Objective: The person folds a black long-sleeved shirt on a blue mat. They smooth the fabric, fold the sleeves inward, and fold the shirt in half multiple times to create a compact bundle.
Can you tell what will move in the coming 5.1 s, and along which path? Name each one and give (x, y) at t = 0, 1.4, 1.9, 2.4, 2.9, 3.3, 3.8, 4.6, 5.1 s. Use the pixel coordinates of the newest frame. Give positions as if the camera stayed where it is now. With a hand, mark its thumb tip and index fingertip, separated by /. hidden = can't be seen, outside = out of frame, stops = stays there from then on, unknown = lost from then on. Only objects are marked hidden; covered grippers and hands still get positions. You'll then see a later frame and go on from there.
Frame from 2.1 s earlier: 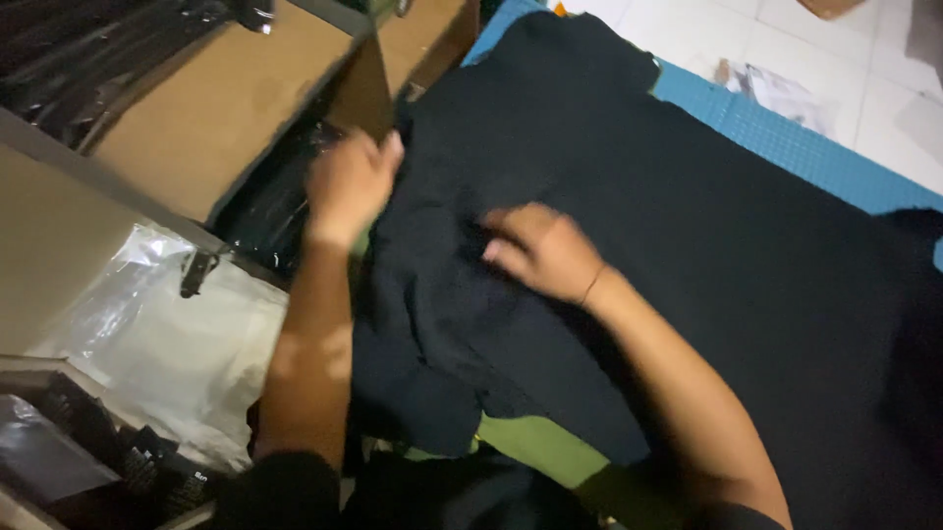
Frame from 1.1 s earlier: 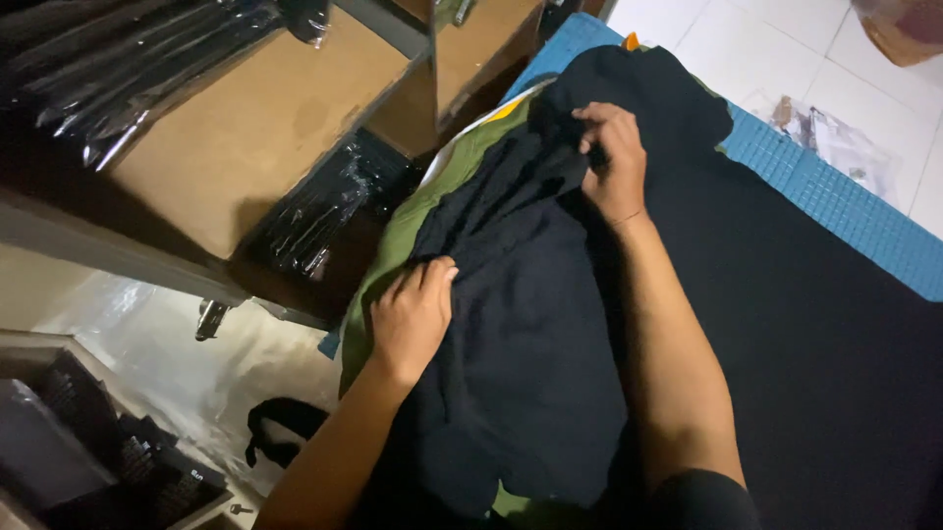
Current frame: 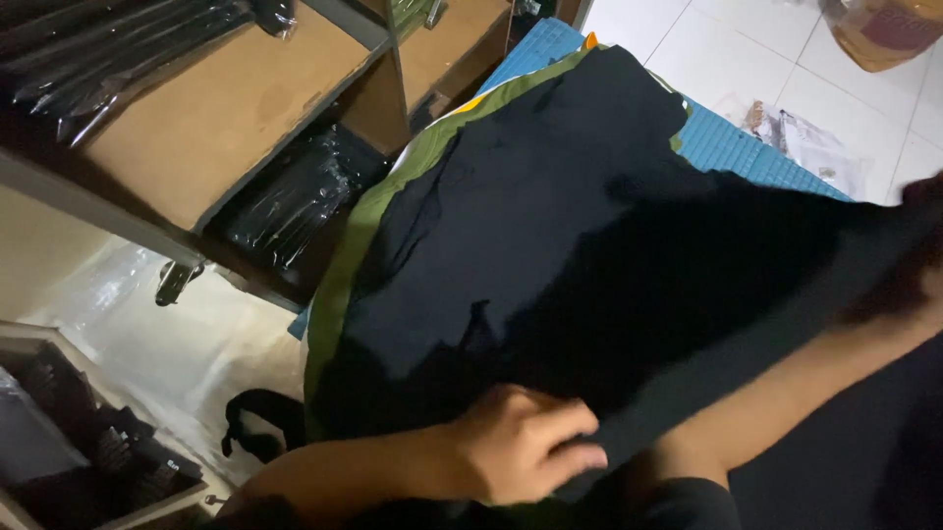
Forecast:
black T-shirt: (663, 317) (643, 328) (643, 328) (621, 290) (631, 315) (636, 309) (626, 315) (620, 308) (641, 330)
left hand: (594, 449)/(581, 428) (545, 185)/(546, 133) (547, 188)/(550, 132) (548, 190)/(533, 126) (545, 186)/(531, 123) (552, 173)/(538, 115) (541, 174)/(528, 120) (553, 168)/(527, 118) (463, 316)/(474, 283)
right hand: (907, 225)/(920, 180) (614, 163)/(636, 145) (691, 32)/(741, 44) (644, 40)/(669, 79) (640, 84)/(663, 107) (680, 20)/(694, 26) (713, 146)/(730, 143) (942, 305)/outside (782, 481)/(836, 454)

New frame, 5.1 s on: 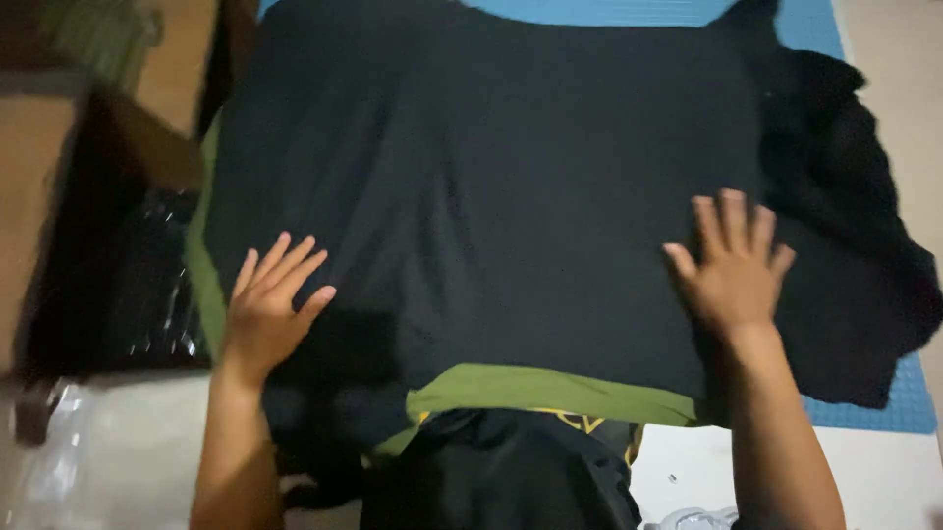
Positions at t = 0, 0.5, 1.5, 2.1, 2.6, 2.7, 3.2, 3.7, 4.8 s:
black T-shirt: (486, 199) (480, 215) (480, 207) (463, 220) (463, 229) (466, 229) (483, 209) (489, 206) (481, 211)
left hand: (332, 287)/(325, 252) (295, 361)/(297, 344) (282, 338)/(291, 315) (258, 358)/(270, 305) (234, 445)/(264, 428) (246, 434)/(271, 409) (212, 301)/(202, 315) (191, 301)/(168, 312) (210, 259)/(176, 266)
right hand: (669, 245)/(697, 196) (404, 364)/(387, 357) (386, 331)/(387, 327) (409, 319)/(356, 309) (371, 495)/(348, 465) (401, 503)/(368, 468) (642, 390)/(618, 329) (816, 414)/(781, 360) (794, 277)/(802, 235)

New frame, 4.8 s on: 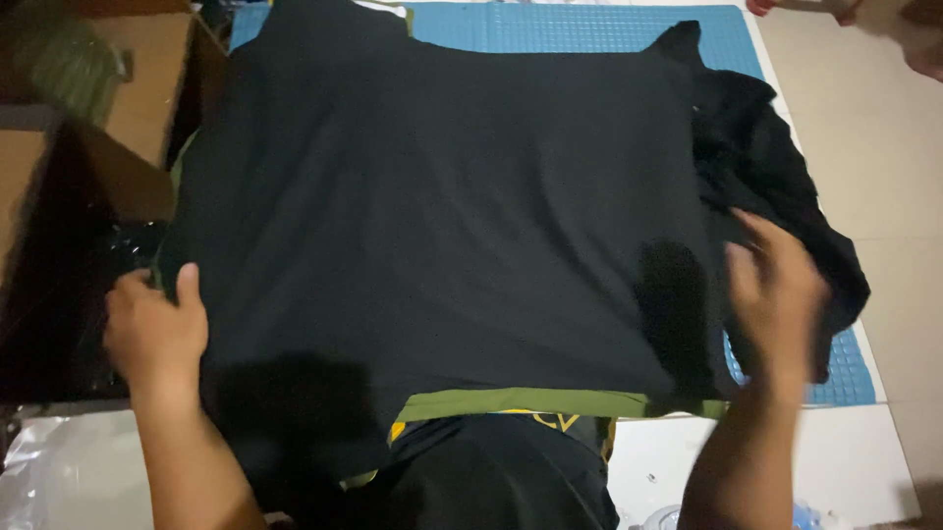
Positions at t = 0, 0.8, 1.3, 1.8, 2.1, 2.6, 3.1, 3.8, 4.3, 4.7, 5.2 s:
black T-shirt: (449, 221) (454, 210) (440, 208) (430, 221) (431, 209) (434, 213) (442, 201) (440, 186) (452, 194) (443, 202) (443, 202)
black T-shirt: (774, 191) (774, 191) (774, 191) (774, 191) (774, 191) (774, 191) (774, 191) (774, 191) (774, 191) (765, 215) (795, 207)
left hand: (184, 275)/(150, 284) (395, 338)/(384, 282) (373, 442)/(392, 415) (363, 165)/(352, 118) (331, 116)/(291, 77) (290, 105)/(238, 68) (374, 267)/(381, 215) (312, 269)/(280, 230) (517, 237)/(525, 184) (674, 247)/(685, 192) (666, 220)/(684, 166)
right hand: (729, 259)/(730, 222) (489, 287)/(492, 232) (655, 236)/(703, 209) (480, 150)/(483, 110) (612, 76)/(647, 49) (552, 88)/(577, 54) (552, 200)/(564, 146) (653, 251)/(678, 209) (781, 312)/(839, 300) (811, 300)/(831, 299) outside

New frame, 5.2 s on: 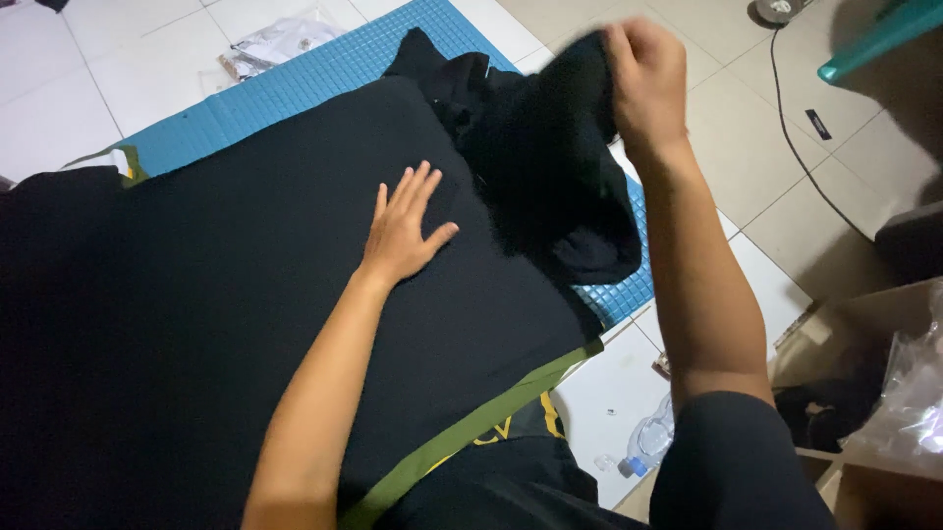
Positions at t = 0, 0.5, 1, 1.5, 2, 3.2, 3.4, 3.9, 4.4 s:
black T-shirt: (545, 155) (352, 172) (391, 263) (203, 216) outside (280, 332) (312, 323) (313, 305) (315, 307)
left hand: (454, 224)/(438, 172) (230, 242)/(203, 119) (329, 323)/(323, 271) outside outside (41, 361)/outside (171, 304)/(159, 282) (107, 244)/(109, 250) (127, 223)/(97, 216)
right hand: (607, 35)/(603, 57) (357, 135)/(327, 81) (453, 170)/(458, 145) (270, 119)/(313, 100) (280, 88)/(263, 57) (522, 321)/(485, 292) (426, 161)/(426, 140) (396, 100)/(410, 94) (357, 109)/(354, 55)

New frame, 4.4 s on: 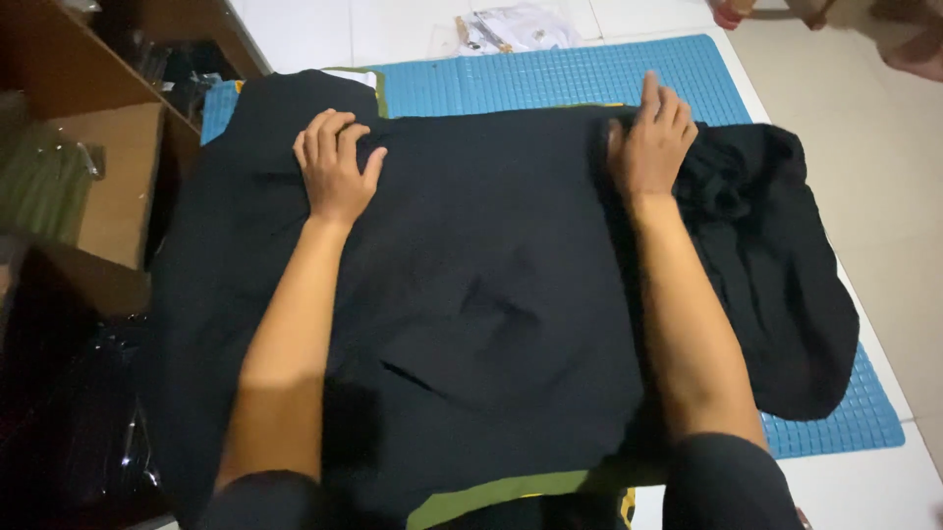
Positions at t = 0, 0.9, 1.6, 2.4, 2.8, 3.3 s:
black T-shirt: (471, 287) (436, 292) (430, 306) (445, 284) stops
left hand: (378, 150)/(364, 136) (245, 403)/(217, 408) (229, 339)/(180, 347) (206, 224)/(191, 229) (184, 217)/(187, 226) (185, 220)/(185, 228)
right hand: (606, 128)/(643, 81) (235, 259)/(228, 256) (236, 173)/(249, 133) (287, 87)/(280, 73) (286, 66)/(266, 40) (322, 86)/(323, 81)

